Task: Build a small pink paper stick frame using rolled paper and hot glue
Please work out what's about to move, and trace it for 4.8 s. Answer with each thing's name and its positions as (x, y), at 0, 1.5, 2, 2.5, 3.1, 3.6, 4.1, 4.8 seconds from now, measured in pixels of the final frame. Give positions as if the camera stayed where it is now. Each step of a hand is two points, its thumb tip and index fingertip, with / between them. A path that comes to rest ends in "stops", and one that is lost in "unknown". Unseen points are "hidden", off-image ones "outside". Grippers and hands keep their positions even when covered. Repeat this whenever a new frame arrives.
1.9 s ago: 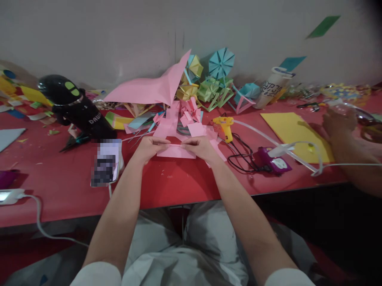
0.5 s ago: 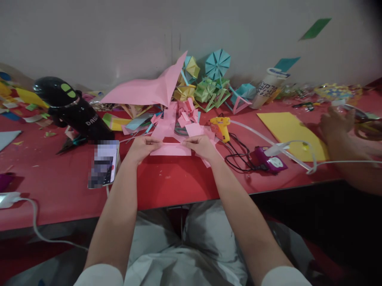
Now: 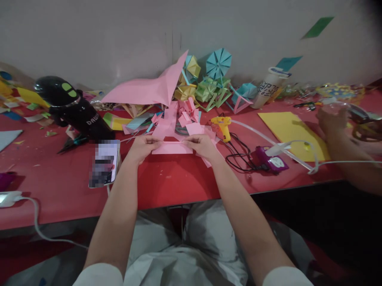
small pink paper piece: (172, 148) (175, 156) (175, 155) (176, 159) (174, 148) (173, 147) (172, 144) (172, 143)
left hand: (165, 144)/(162, 141) (174, 152)/(174, 148) (175, 150)/(175, 147) (176, 154)/(175, 151) (177, 141)/(172, 138) (175, 142)/(172, 140) (176, 141)/(171, 139) (174, 137)/(170, 136)
right hand: (183, 143)/(182, 142) (177, 151)/(175, 150) (176, 150)/(175, 150) (177, 153)/(176, 153) (176, 143)/(176, 144) (178, 144)/(176, 145) (177, 145)/(172, 144) (175, 140)/(173, 141)

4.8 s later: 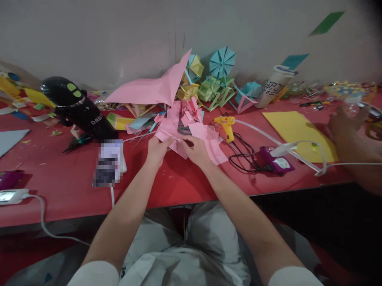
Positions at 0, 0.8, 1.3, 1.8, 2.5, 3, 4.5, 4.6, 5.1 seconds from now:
small pink paper piece: (174, 143) (173, 143) (174, 147) (177, 154) stops
left hand: (177, 137)/(173, 135) (169, 135)/(164, 131) (169, 141)/(164, 138) (173, 151)/(173, 149) (173, 151)/(172, 150) (174, 151)/(172, 152) (178, 153)/(177, 151) stops
right hand: (178, 140)/(176, 141) (178, 142)/(178, 144) (180, 145)/(178, 145) (181, 149)/(180, 149) (181, 151)/(180, 149) (180, 151)/(180, 149) (177, 152)/(177, 149) stops

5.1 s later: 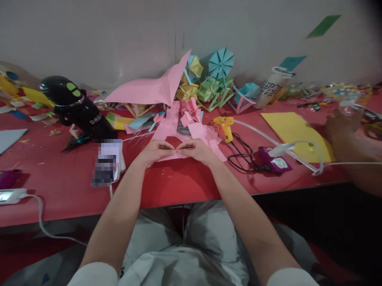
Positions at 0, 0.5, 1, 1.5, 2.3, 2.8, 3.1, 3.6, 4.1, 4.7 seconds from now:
left hand: (178, 153)/(175, 150) (178, 151)/(176, 149) (178, 153)/(177, 150) (178, 153)/(176, 150) (177, 152)/(175, 150) (177, 153)/(176, 153) (179, 153)/(176, 152) (179, 156)/(178, 152) (183, 154)/(176, 151) (177, 161)/(174, 154)
right hand: (178, 152)/(176, 150) (177, 150)/(177, 149) (177, 151)/(177, 150) (177, 151)/(177, 150) (176, 151)/(176, 151) (176, 154)/(177, 151) (176, 151)/(177, 151) (177, 150)/(181, 144) (177, 144)/(180, 149) (170, 154)/(178, 155)

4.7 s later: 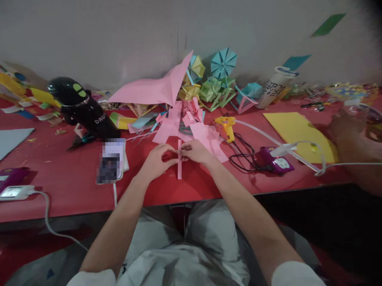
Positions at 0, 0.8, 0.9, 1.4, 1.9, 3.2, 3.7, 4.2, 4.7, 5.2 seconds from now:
yellow hot glue gun: (227, 125) (227, 125) (227, 125) (227, 125) (233, 118) (195, 142) (194, 143) (195, 147) (196, 152) (197, 155)
left hand: (179, 160)/(176, 154) (179, 166)/(179, 149) (179, 166)/(180, 149) (180, 164)/(178, 145) stops
right hand: (172, 154)/(180, 155) (179, 154)/(176, 150) (179, 154)/(176, 150) (221, 139)/(226, 137) (229, 125)/(231, 121) (194, 147)/(196, 142) (194, 149)/(196, 143) (195, 153)/(197, 148) (196, 159)/(199, 153) (198, 162)/(197, 155)

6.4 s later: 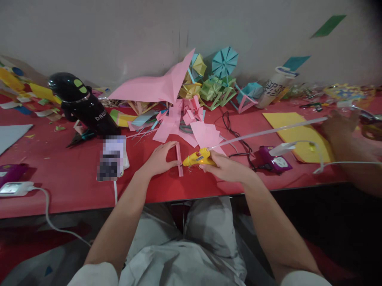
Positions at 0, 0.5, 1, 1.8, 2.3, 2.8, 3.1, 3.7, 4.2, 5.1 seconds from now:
yellow hot glue gun: (199, 158) (200, 161) (200, 164) (240, 122) (238, 119) (231, 120) stops
right hand: (201, 166)/(202, 161) (201, 168)/(204, 165) (202, 172)/(203, 169) (233, 127)/(237, 126) (231, 124)/(234, 121) (226, 126)/(230, 123) (228, 130)/(236, 126) (186, 163)/(176, 160) stops

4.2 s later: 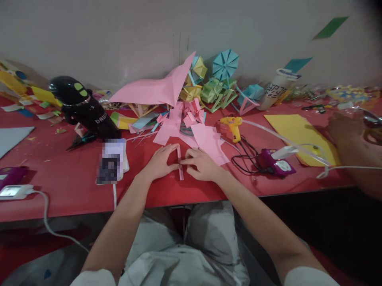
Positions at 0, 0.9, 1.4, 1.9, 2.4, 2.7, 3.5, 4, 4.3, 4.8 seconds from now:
left hand: (180, 164)/(180, 145) (182, 168)/(180, 146) (183, 171)/(183, 148) (183, 170)/(183, 148) (185, 170)/(184, 149) (185, 170)/(185, 151) (186, 170)/(184, 151) (185, 168)/(184, 151) (182, 166)/(184, 152) (185, 169)/(184, 152)
right hand: (187, 168)/(178, 165) (188, 168)/(178, 163) (189, 168)/(179, 163) (189, 169)/(179, 166) (189, 167)/(180, 166) (189, 168)/(180, 167) (189, 142)/(181, 142) (188, 141)/(180, 141) (187, 141)/(181, 141) (187, 146)/(177, 145)

